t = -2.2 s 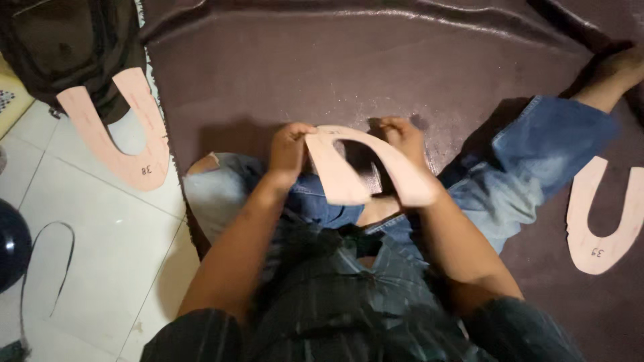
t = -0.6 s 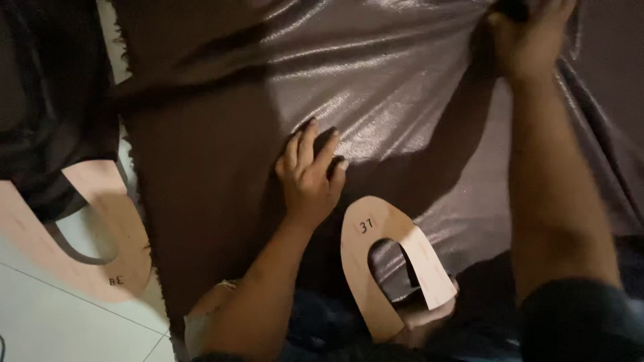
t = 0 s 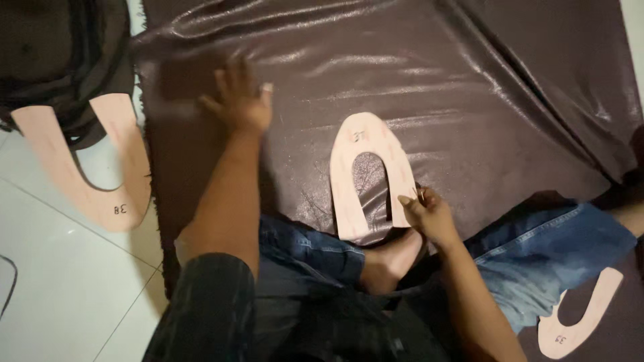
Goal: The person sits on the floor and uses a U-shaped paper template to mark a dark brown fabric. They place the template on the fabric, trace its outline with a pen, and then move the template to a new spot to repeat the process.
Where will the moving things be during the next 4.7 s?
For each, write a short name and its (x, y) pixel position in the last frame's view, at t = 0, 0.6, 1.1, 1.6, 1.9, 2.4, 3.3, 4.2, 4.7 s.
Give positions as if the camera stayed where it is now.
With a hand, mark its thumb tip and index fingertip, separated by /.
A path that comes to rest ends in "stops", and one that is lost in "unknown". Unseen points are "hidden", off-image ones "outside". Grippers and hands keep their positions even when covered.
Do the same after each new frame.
pink U-shaped paper template marked 37: (347, 158) (333, 96) (328, 89) (330, 89) (330, 93) (328, 95) (325, 105) (326, 107) (328, 98)
thin pen: (420, 194) (411, 135) (410, 130) (408, 133) (410, 140) (409, 143) stops
left hand: (269, 80)/(245, 60) (313, 142)/(306, 113) (312, 134)/(313, 111) (314, 135)/(313, 111) (313, 137)/(313, 113) (309, 134)/(312, 113) (314, 139)/(313, 112) stops
right hand: (404, 200)/(407, 199) (400, 141)/(401, 134) (392, 137)/(398, 130) (396, 139)/(402, 127) (398, 156)/(399, 130) (396, 159)/(394, 132) (407, 155)/(399, 134) (395, 162)/(397, 137) (397, 163)/(397, 134)

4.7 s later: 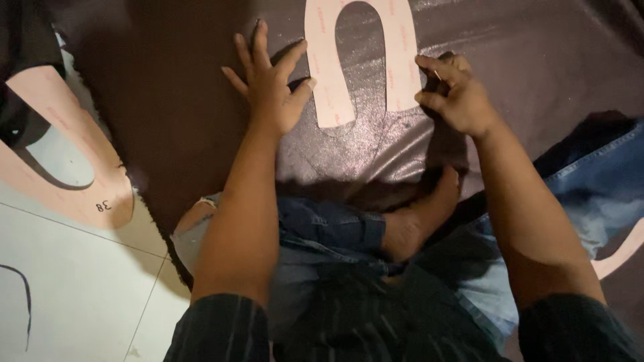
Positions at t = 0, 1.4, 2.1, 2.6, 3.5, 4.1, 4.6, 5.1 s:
pink U-shaped paper template marked 37: (323, 23) (322, 28) (323, 27) (323, 27) (322, 32) (322, 38) (322, 39) (323, 35)
left hand: (313, 86)/(305, 48) (315, 91)/(307, 54) (315, 90)/(308, 52) (314, 89)/(307, 52) (314, 89)/(307, 51) (316, 87)/(306, 49) (321, 90)/(307, 51) (319, 89)/(319, 58)

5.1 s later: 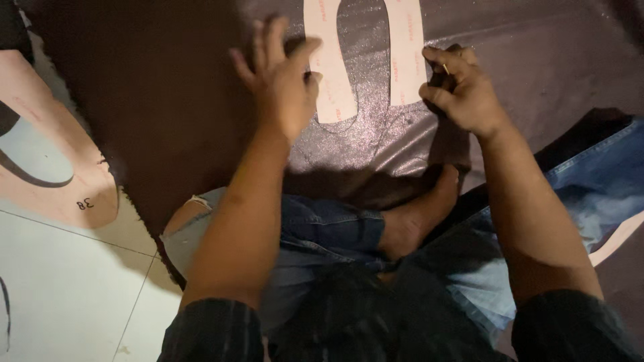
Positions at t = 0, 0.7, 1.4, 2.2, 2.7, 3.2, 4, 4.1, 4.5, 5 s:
pink U-shaped paper template marked 37: (323, 18) (333, 4) (324, 6) stops
thin pen: (446, 69) (320, 56) (322, 33) hidden hidden hidden outside outside (437, 76) (435, 85)
left hand: (317, 78)/(318, 45) (357, 108)/(347, 76) (359, 112)/(343, 61) (361, 110)/(338, 61) (360, 110)/(337, 62) (363, 111)/(338, 62) (363, 110)/(338, 61) (363, 110)/(337, 59) (362, 108)/(337, 60) (359, 106)/(334, 60)
right hand: (424, 94)/(426, 54) (332, 47)/(330, 42) (340, 13)/(332, 8) unknown

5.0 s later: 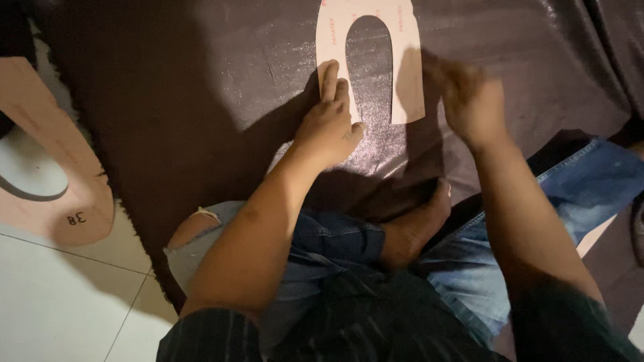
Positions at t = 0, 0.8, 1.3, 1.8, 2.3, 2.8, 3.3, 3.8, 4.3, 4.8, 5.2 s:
thin pen: (429, 108) (425, 120) (412, 123) (409, 124) (406, 108) (406, 123) (403, 83) (403, 64) (396, 21) (363, 21) (357, 64)
right hand: (441, 76)/(444, 69) (431, 128)/(431, 121) (422, 125)/(425, 124) (419, 126)/(424, 127) (410, 108)/(414, 105) (415, 123)/(417, 119) (412, 76)/(420, 74) (419, 52)/(420, 55) (410, 11)/(407, 9) (378, 19)/(376, 17) (369, 59)/(369, 58)

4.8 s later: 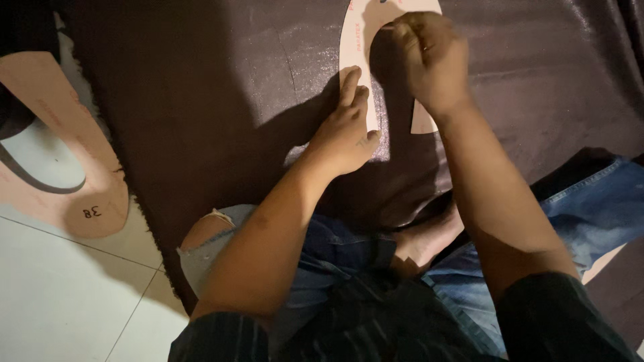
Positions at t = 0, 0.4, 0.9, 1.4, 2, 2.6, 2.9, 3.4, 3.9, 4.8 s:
thin pen: (391, 27) (381, 70) (384, 101) (383, 92) (378, 90) (385, 142) (359, 154) (360, 152) (374, 147) (386, 124)
left hand: (376, 134)/(359, 89) (377, 134)/(360, 88) (377, 133)/(361, 89) (373, 125)/(362, 94) (372, 125)/(363, 98) (373, 115)/(363, 87) (373, 114)/(362, 86) (373, 113)/(364, 87) (373, 113)/(366, 88) (374, 119)/(362, 91)
right hand: (408, 25)/(405, 23) (394, 66)/(394, 65) (403, 112)/(400, 108) (404, 108)/(398, 103) (391, 100)/(390, 95) (393, 151)/(392, 145) (368, 158)/(367, 152) (371, 159)/(369, 151) (383, 154)/(384, 148) (394, 126)/(394, 119)

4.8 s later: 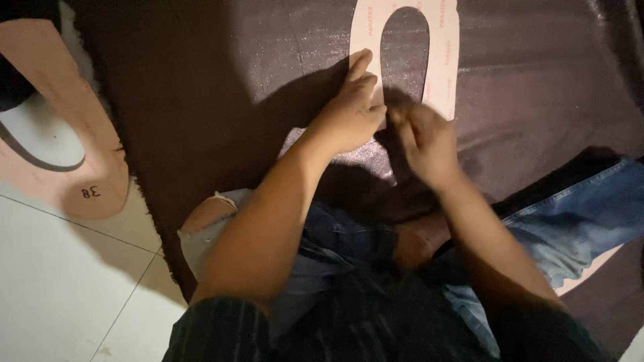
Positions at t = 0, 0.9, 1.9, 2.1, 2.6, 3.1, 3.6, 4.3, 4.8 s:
pink U-shaped paper template marked 37: (368, 25) (367, 27) (366, 27) (368, 26) (368, 23) (369, 25) (403, 118) stops
thin pen: (392, 113) (352, 115) (358, 68) (354, 98) hidden hidden hidden outside outside
left hand: (380, 108)/(369, 79) (397, 152)/(401, 124) (398, 164)/(392, 134) (398, 164)/(392, 134) (401, 155)/(396, 136) (376, 73)/(357, 63) (390, 148)/(374, 142) (395, 142)/(371, 140) (399, 140)/(376, 142)
right hand: (401, 116)/(400, 108) (361, 119)/(357, 113) (368, 80)/(364, 78) (369, 91)/(365, 87) (395, 95)/(383, 88) (452, 113)/(441, 93) outside/(471, 2) outside outside

